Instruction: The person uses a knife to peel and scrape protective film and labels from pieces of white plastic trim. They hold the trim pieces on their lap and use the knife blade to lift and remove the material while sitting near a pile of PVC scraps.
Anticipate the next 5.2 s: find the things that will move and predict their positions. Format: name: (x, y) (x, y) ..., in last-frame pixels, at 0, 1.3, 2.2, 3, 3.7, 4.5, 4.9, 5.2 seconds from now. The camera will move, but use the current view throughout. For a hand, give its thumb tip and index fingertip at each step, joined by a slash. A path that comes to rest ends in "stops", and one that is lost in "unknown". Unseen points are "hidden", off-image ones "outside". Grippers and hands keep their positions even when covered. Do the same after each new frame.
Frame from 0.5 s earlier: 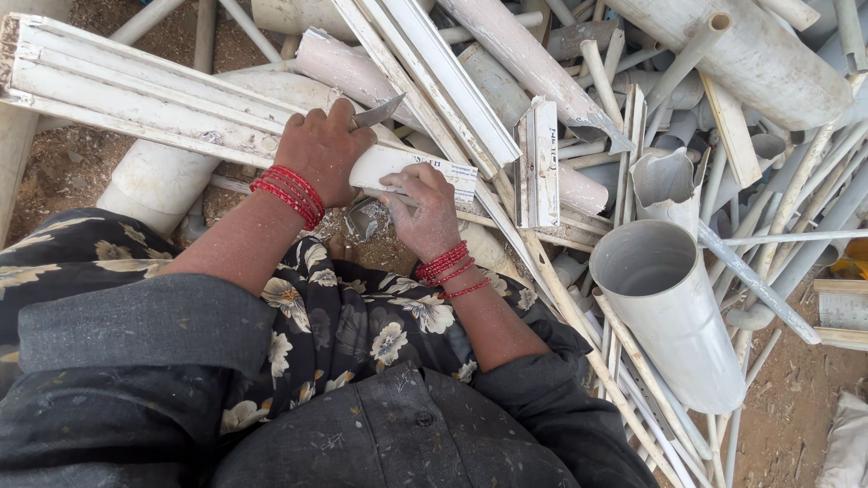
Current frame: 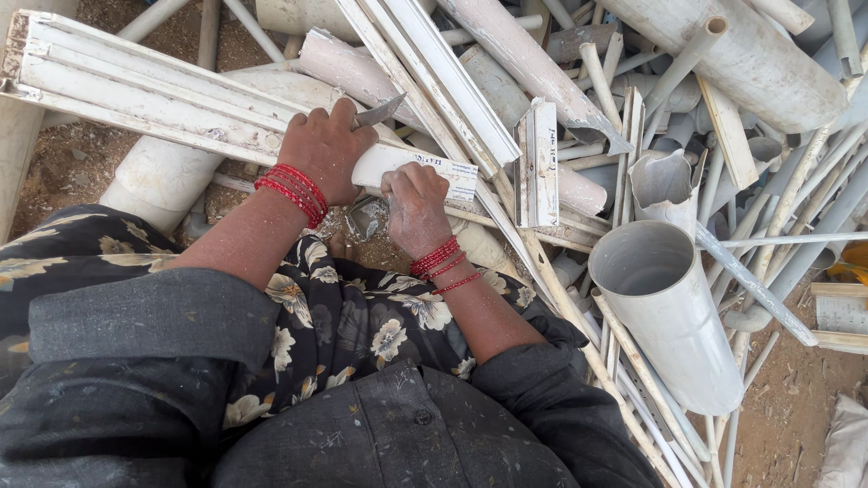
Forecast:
right hand: (391, 195)/(386, 189) (387, 193)/(390, 183) (431, 173)/(435, 155) (433, 176)/(432, 166) (432, 166)/(435, 160) (422, 164)/(425, 158) (432, 163)/(428, 157) (419, 162)/(422, 164)

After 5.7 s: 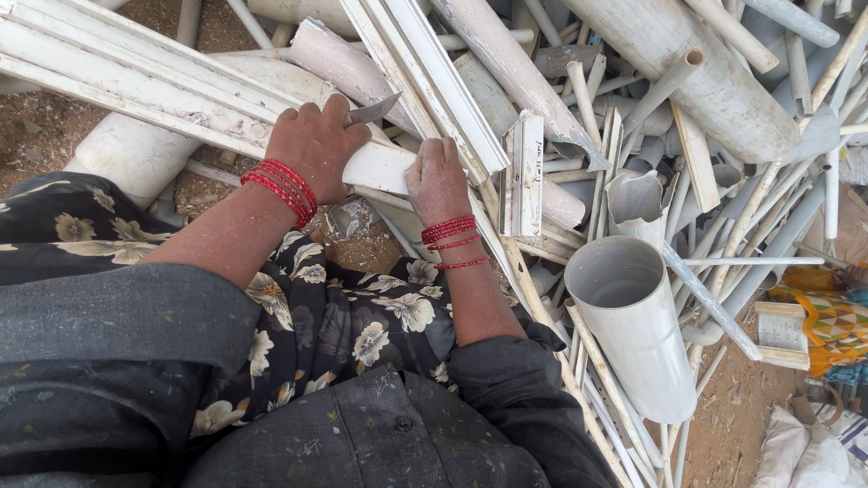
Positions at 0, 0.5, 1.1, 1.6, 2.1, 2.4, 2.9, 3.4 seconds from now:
right hand: (418, 162)/(426, 157) (420, 167)/(414, 162) (434, 173)/(434, 168) (432, 176)/(424, 160) (435, 172)/(438, 168) (427, 175)/(427, 172) (492, 160)/(491, 167) (471, 188)/(482, 191)

